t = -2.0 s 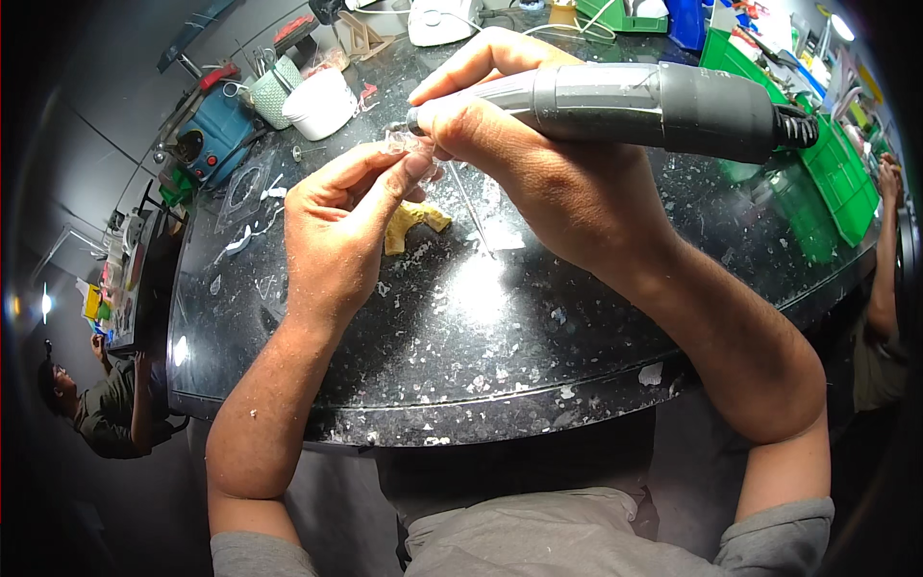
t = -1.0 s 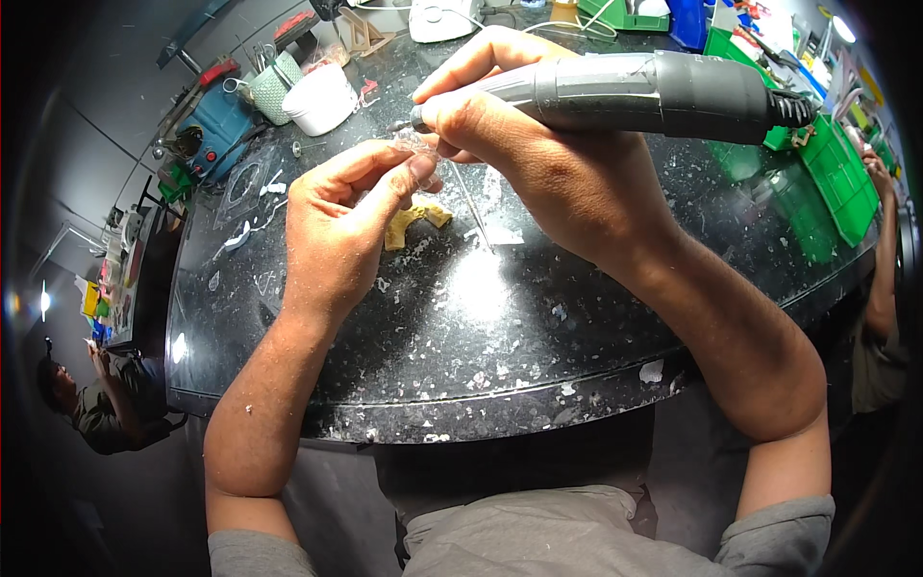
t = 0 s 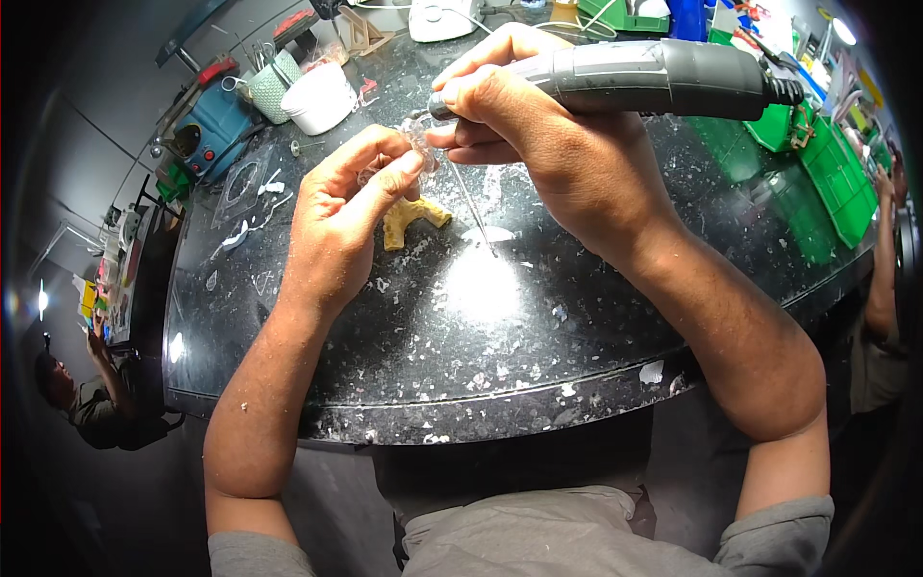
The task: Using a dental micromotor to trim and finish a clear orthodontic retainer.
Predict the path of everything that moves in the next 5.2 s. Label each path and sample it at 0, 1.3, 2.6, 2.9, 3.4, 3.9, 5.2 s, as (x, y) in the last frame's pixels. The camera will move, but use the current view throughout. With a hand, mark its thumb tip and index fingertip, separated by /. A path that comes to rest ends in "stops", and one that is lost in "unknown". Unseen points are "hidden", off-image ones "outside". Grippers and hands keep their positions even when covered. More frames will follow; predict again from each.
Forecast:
grey dental micromotor handpiece: (613, 76) (619, 94) (589, 109) (607, 99) (620, 108) (620, 111) (631, 115)
clear orthodontic retainer: (415, 141) (412, 142) (423, 141) (427, 148) (431, 157) (428, 158) (422, 148)
left hand: (415, 161)/(416, 170) (419, 157)/(412, 178) (403, 141)/(409, 126) (390, 136)/(402, 118) (395, 144)/(406, 127) (395, 146)/(409, 132) (396, 138)/(406, 121)
right hand: (456, 117)/(439, 97) (452, 108)/(443, 97) (452, 112)/(452, 61) (456, 76)/(438, 61) (460, 98)/(467, 105) (455, 102)/(466, 103) (443, 68)/(462, 63)

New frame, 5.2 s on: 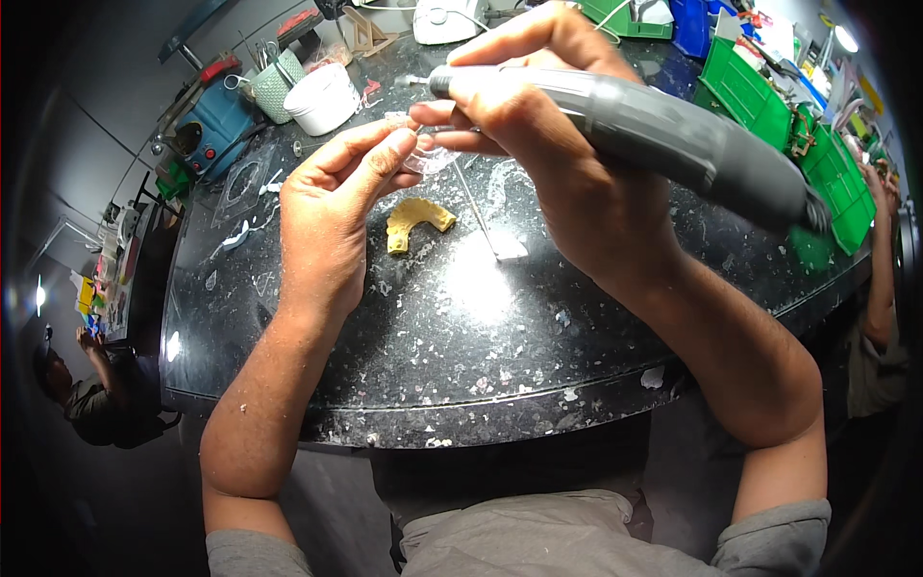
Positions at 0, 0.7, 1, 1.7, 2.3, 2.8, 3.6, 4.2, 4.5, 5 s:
grey dental micromotor handpiece: (635, 124) (615, 126) (609, 122) (609, 124) (611, 118) (603, 120) (604, 120) (575, 135) (590, 107) (601, 101)
clear orthodontic retainer: (424, 153) (421, 147) (420, 144) (414, 142) (408, 137) (407, 141) (414, 146) (429, 142) (417, 135) (420, 101)
left hand: (398, 142)/(408, 126) (397, 149)/(401, 135) (394, 152)/(396, 137) (402, 156)/(402, 139) (410, 163)/(402, 142) (414, 165)/(401, 144) (422, 165)/(408, 147) (434, 174)/(430, 146) (429, 167)/(414, 128) (383, 148)/(375, 106)
right hand: (450, 75)/(468, 70) (457, 103)/(469, 96) (448, 107)/(461, 99) (446, 111)/(457, 105) (444, 115)/(457, 110) (446, 115)/(449, 104) (440, 126)/(449, 115) (439, 122)/(428, 76) (461, 115)/(451, 58) (473, 78)/(470, 38)

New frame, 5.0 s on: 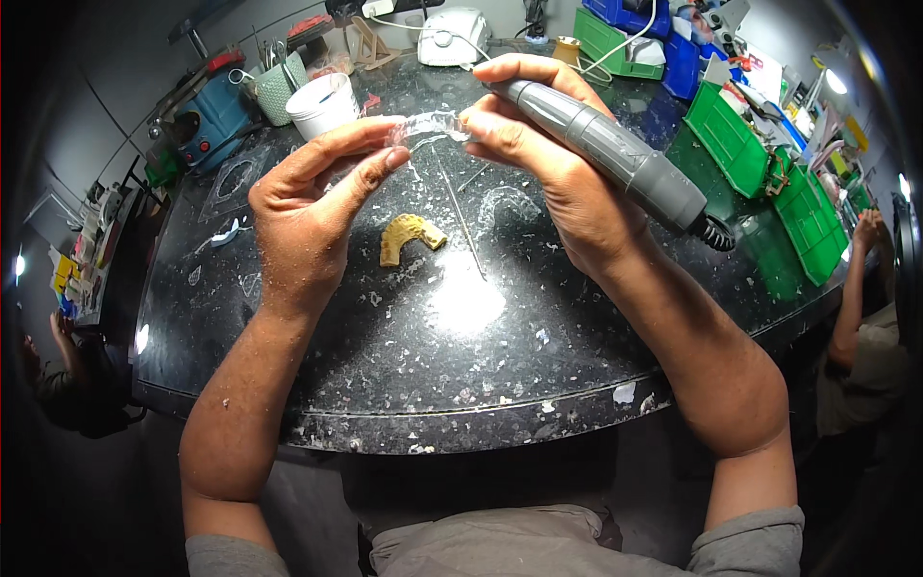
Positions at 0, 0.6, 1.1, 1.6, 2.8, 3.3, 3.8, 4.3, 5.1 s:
grey dental micromotor handpiece: (594, 141) (613, 170) (606, 163) (609, 161) (601, 161) (594, 165) stops
clear orthodontic retainer: (430, 124) (416, 128) (414, 137) (416, 138) hidden (415, 151) (413, 143) (409, 143) (407, 147)
right hand: (483, 110)/(483, 70) (483, 130)/(484, 99) (473, 140)/(474, 115) (471, 139)/(472, 114) (463, 144)/(463, 124) (461, 146)/(463, 120) (467, 146)/(466, 118) (463, 150)/(465, 124) (460, 152)/(463, 130)

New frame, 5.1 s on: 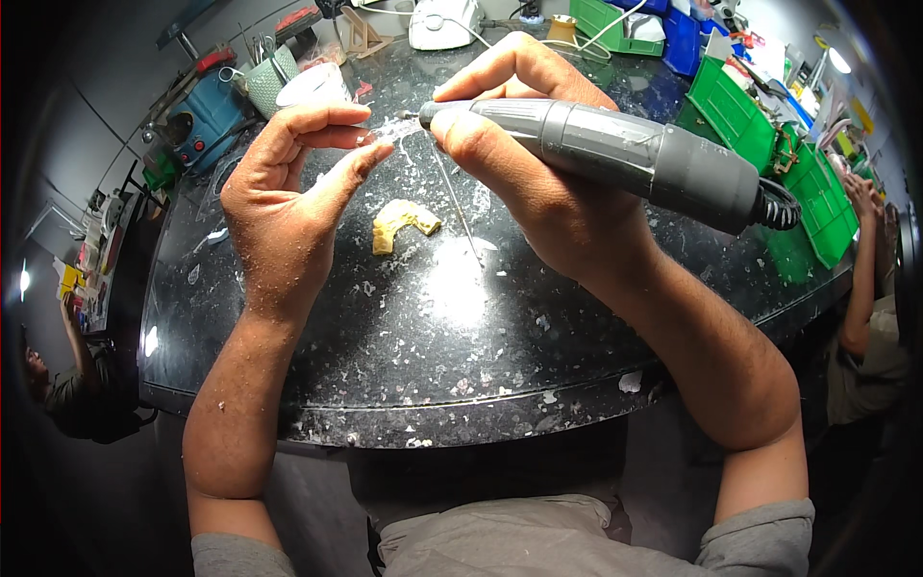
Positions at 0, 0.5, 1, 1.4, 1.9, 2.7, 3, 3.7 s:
grey dental micromotor handpiece: (594, 143) (565, 151) (584, 123) (585, 120) (615, 93) (616, 135) (618, 133) (633, 127)
clear orthodontic retainer: (395, 130) (409, 128) (424, 147) (409, 130) (414, 122) (399, 116) (399, 115) (402, 106)
left hand: (380, 155)/(361, 114) (387, 159)/(377, 124) (410, 176)/(404, 137) (389, 157)/(381, 123) (384, 154)/(379, 122) (369, 149)/(361, 124) stops
right hand: (446, 129)/(450, 107) (436, 117)/(437, 66) (441, 115)/(439, 81) (444, 115)/(445, 66) (498, 48)/(475, 33) (457, 114)/(453, 90) (446, 116)/(469, 108) (486, 83)/(497, 74)

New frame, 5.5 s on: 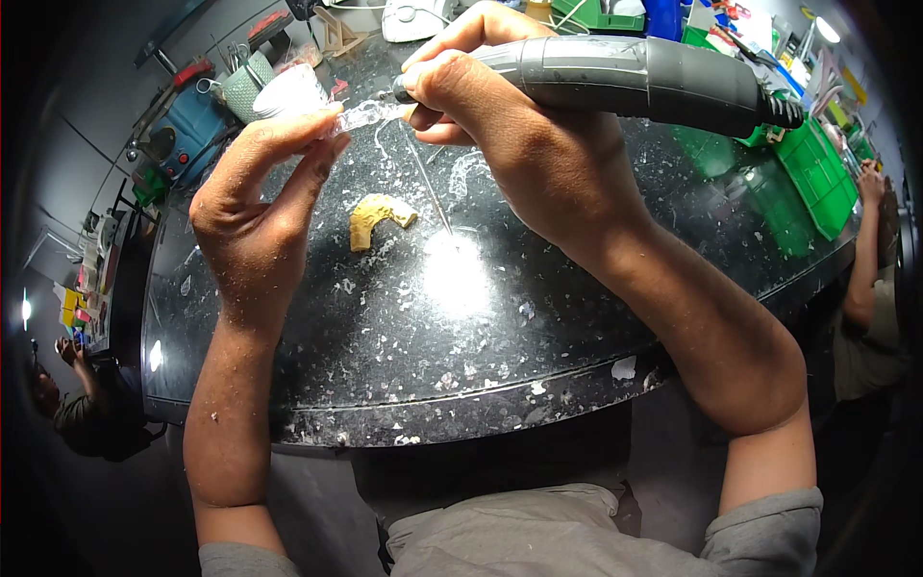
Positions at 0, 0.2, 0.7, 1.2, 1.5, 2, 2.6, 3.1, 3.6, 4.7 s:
grey dental micromotor handpiece: (591, 74) (582, 75) (586, 79) (590, 78) (592, 80) (597, 72) (563, 98) (565, 67) (537, 139) (549, 98)
clear orthodontic retainer: (369, 113) (365, 117) (370, 116) (371, 116) (372, 116) (373, 116) (386, 123) (391, 115) (373, 76) (377, 115)
right hand: (408, 97)/(412, 91) (409, 98)/(408, 93) (401, 105)/(431, 105) (392, 102)/(408, 107) (400, 96)/(420, 107) (405, 89)/(404, 94) (409, 67)/(409, 35) (431, 74)/(418, 46) (425, 112)/(396, 34) (430, 83)/(428, 63)

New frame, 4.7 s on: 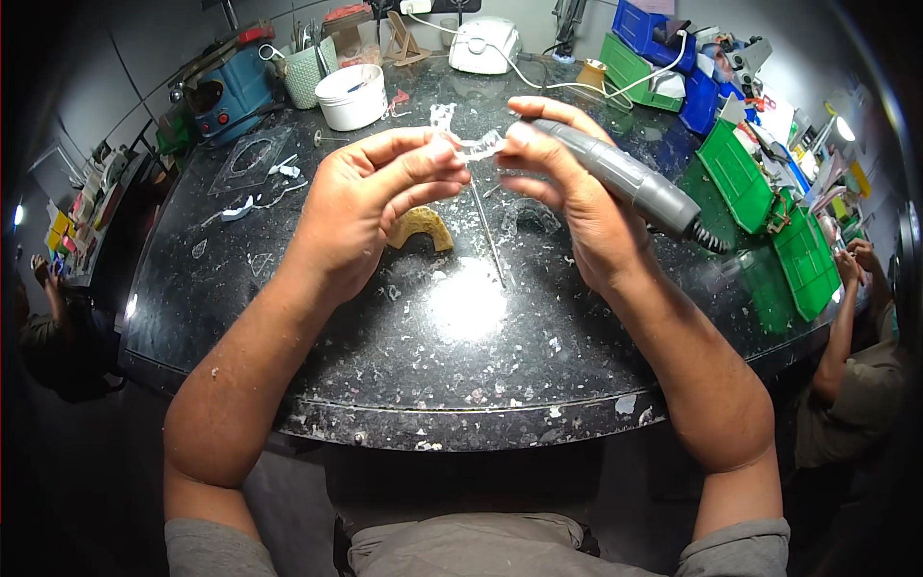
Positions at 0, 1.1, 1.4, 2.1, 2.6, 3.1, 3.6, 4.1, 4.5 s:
grey dental micromotor handpiece: (613, 170) (631, 172) (634, 172) (634, 169) (631, 171) (624, 182) (623, 179) (623, 181) (618, 190)
left hand: (438, 152)/(454, 146) (410, 142)/(449, 154) (410, 143)/(451, 151) (410, 139)/(449, 155) (410, 140)/(448, 152) (415, 143)/(442, 160) stops
right hand: (525, 130)/(516, 108) (520, 142)/(528, 141) (523, 145)/(529, 144) (521, 144)/(528, 149) (517, 147)/(518, 136) (509, 159)/(510, 145) (509, 158)/(510, 142) (510, 155)/(512, 142) (504, 161)/(508, 147)

